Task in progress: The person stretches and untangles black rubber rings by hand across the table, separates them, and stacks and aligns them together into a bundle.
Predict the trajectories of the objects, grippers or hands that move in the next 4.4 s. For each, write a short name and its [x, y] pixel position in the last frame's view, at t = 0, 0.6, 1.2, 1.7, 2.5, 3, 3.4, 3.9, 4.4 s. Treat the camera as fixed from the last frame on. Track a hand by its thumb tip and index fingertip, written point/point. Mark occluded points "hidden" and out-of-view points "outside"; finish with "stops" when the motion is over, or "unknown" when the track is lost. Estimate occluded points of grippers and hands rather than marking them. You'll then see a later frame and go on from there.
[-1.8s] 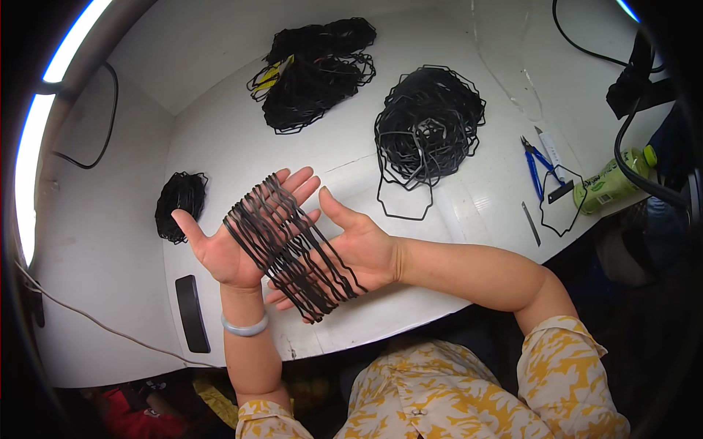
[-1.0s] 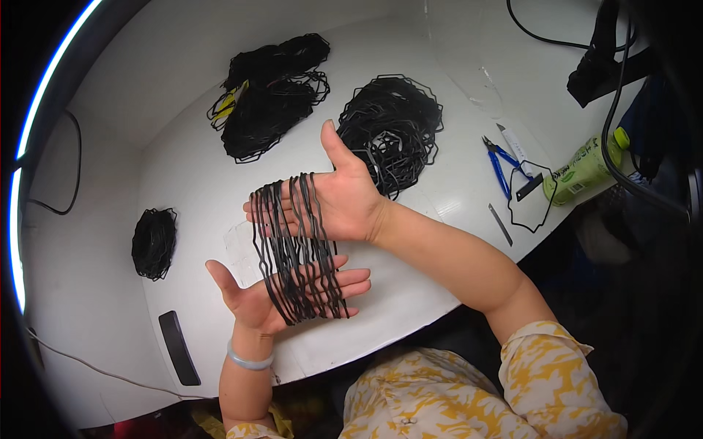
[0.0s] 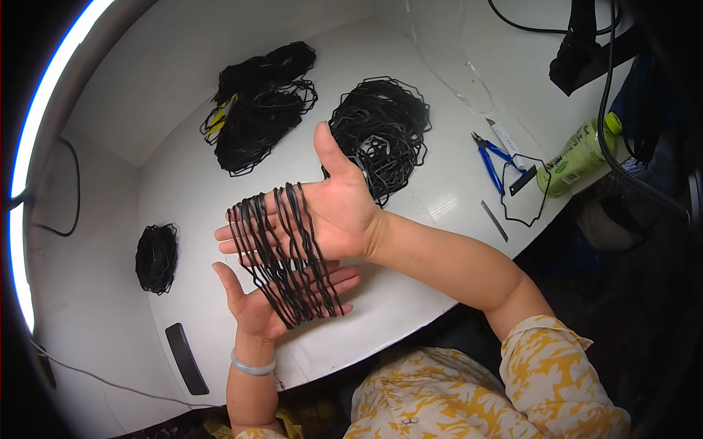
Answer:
bundle of black rubber rings: [283, 257] [255, 290] [253, 285] [285, 260] [290, 249] [247, 288] [248, 288] [247, 277] [249, 275]
left hand: [208, 263]/[324, 247] [143, 270]/[227, 216] [137, 276]/[225, 218] [187, 282]/[325, 263] [204, 270]/[332, 258] [138, 272]/[221, 215] [135, 278]/[220, 220] [196, 272]/[221, 219] [213, 294]/[216, 219]
right hand: [327, 120]/[234, 218] [279, 204]/[244, 325] [275, 209]/[254, 307] [314, 127]/[247, 209] [331, 114]/[242, 207] [280, 202]/[237, 319] [274, 214]/[248, 320] [257, 270]/[259, 309] [263, 290]/[265, 313]

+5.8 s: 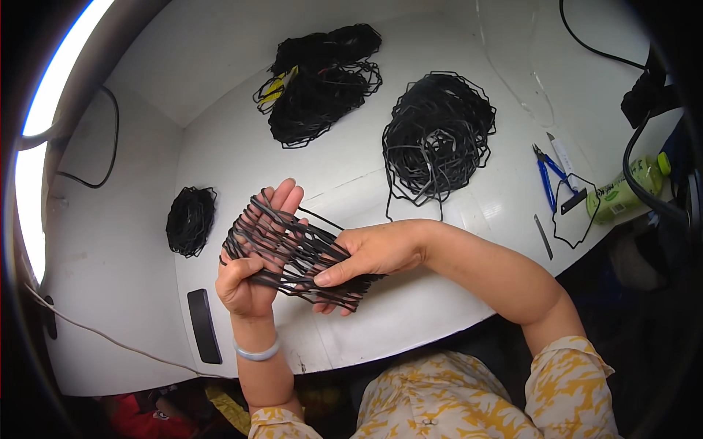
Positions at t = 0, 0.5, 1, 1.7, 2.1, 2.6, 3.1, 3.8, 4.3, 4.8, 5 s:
bundle of black rubber rings: [297, 252] [300, 257] [303, 261] [298, 266] [292, 254] [293, 244] [291, 237] [294, 242] [295, 245] [311, 255] [332, 263]
left hand: [256, 263]/[267, 187] [212, 222]/[279, 188] [212, 224]/[293, 188] [243, 244]/[290, 191] [244, 224]/[286, 189] [239, 219]/[285, 189] [233, 219]/[273, 189] [232, 220]/[281, 188] [233, 218]/[286, 188] [242, 231]/[317, 211] [250, 252]/[359, 242]
right hand: [317, 282]/[311, 296] [319, 304]/[311, 313] [351, 353]/[300, 320] [329, 335]/[299, 324] [309, 308]/[308, 307] [309, 291]/[316, 276] [312, 291]/[325, 270] [309, 252]/[306, 280] [310, 252]/[306, 285] [343, 172]/[331, 236] [356, 150]/[309, 234]

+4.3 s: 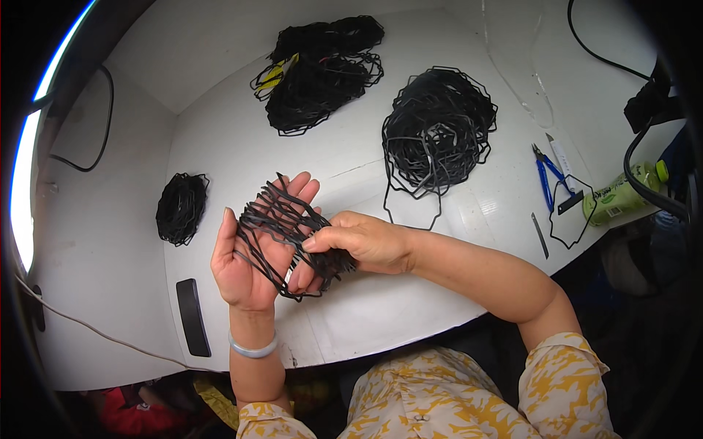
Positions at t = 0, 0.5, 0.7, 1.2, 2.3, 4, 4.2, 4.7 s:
bundle of black rubber rings: [290, 235] [306, 246] [327, 255] [342, 231] [318, 260] [150, 284] [229, 275] [350, 276]
left hand: [226, 206]/[282, 176] [235, 220]/[313, 201] [244, 242]/[357, 234] [246, 228]/[384, 255] [211, 212]/[308, 185] [101, 282]/[110, 240] [187, 242]/[217, 209] [300, 279]/[317, 269]
right hand: [306, 243]/[300, 277] [342, 162]/[328, 226] [356, 139]/[305, 224] [400, 101]/[298, 176] [351, 156]/[289, 294] [297, 345]/[264, 296] [354, 436]/[324, 424] [433, 377]/[414, 351]

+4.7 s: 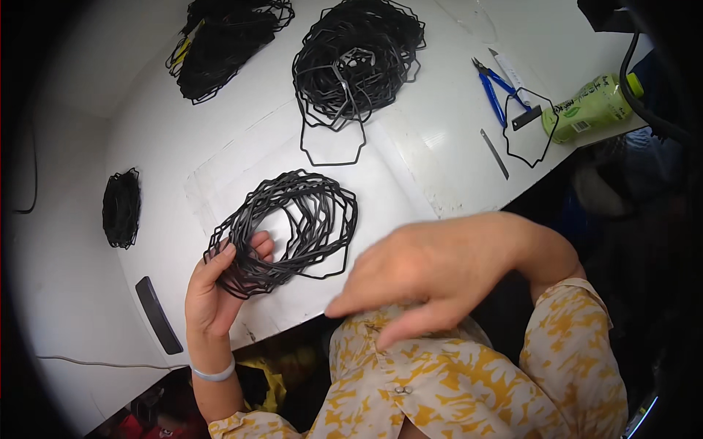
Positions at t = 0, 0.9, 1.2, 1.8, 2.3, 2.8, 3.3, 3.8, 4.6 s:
bundle of black rubber rings: [288, 230] [290, 227] [283, 231] [273, 233] [269, 228] [278, 230] [278, 230] [291, 236] [277, 228]
left hand: [230, 245]/[249, 230] [238, 213]/[238, 206] [228, 229]/[220, 220] [241, 234]/[229, 223] [231, 245]/[214, 221] [258, 334]/[252, 278] [213, 227]/[212, 204] [270, 211]/[274, 199] [237, 212]/[250, 209]
right hand: [384, 337]/[358, 307] [320, 182]/[315, 170] [292, 194]/[292, 161] [276, 177]/[283, 145] [286, 188]/[286, 176] [351, 217]/[308, 196] [298, 149]/[296, 142] [304, 200]/[299, 202] [280, 259]/[273, 253]

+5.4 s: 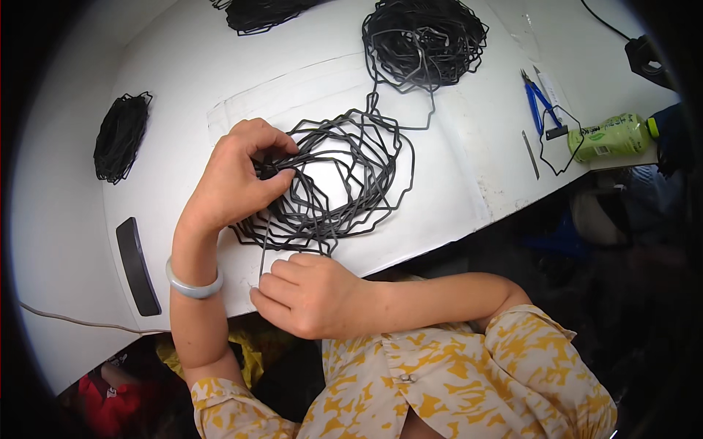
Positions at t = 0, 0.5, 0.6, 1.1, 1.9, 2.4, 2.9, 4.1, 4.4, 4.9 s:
bundle of black rubber rings: [324, 181] [330, 183] [331, 184] [320, 186] [330, 181] [327, 177] [324, 185] [311, 204] [311, 204] [317, 201]
single black rubber ring: [266, 250] [293, 290] [291, 288] [266, 303] [464, 172] [554, 108] [543, 97] stops
left hand: [285, 171]/[287, 152] [294, 150]/[290, 144] [295, 146]/[291, 140] [271, 146]/[282, 133] [274, 131]/[280, 108] [263, 155]/[263, 118] [283, 167]/[272, 133] [244, 323]/[247, 240] [231, 174]/[229, 145] [249, 193]/[238, 172]
right hand: [285, 309]/[273, 294] [325, 379]/[324, 373] [316, 374]/[311, 369] [289, 351]/[267, 344] [361, 382]/[329, 379] [583, 114]/[583, 99] [331, 126]/[329, 93] [412, 225]/[358, 190] [387, 139]/[364, 122] [376, 125]/[367, 123]

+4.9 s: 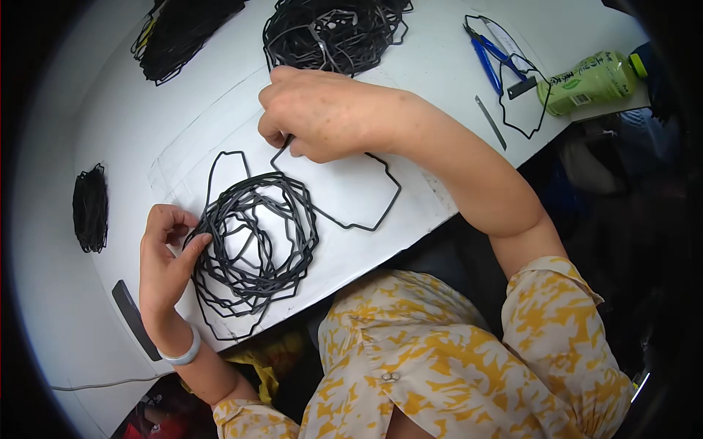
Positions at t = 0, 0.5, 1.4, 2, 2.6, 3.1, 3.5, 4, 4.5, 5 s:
bundle of black rubber rings: [255, 239] [255, 237] [234, 234] [213, 216] [230, 187] [256, 198] [285, 151] [115, 214] [132, 206] [122, 199]
left hand: [202, 239]/[187, 223] [202, 229]/[191, 214] [202, 214]/[196, 170] [183, 243]/[171, 208] [169, 233]/[168, 220] [117, 149]/[121, 106] [264, 139]/[208, 74] [117, 188]/[115, 140] [111, 210]/[103, 199] [231, 91]/[220, 71]
right hand: [301, 140]/[291, 140] [298, 136]/[296, 139] [232, 182]/[212, 148] [240, 168]/[221, 156] [255, 169]/[243, 147] [283, 188]/[238, 136] [253, 120]/[234, 90] [247, 119]/[229, 76] [278, 28]/[275, 22] outside

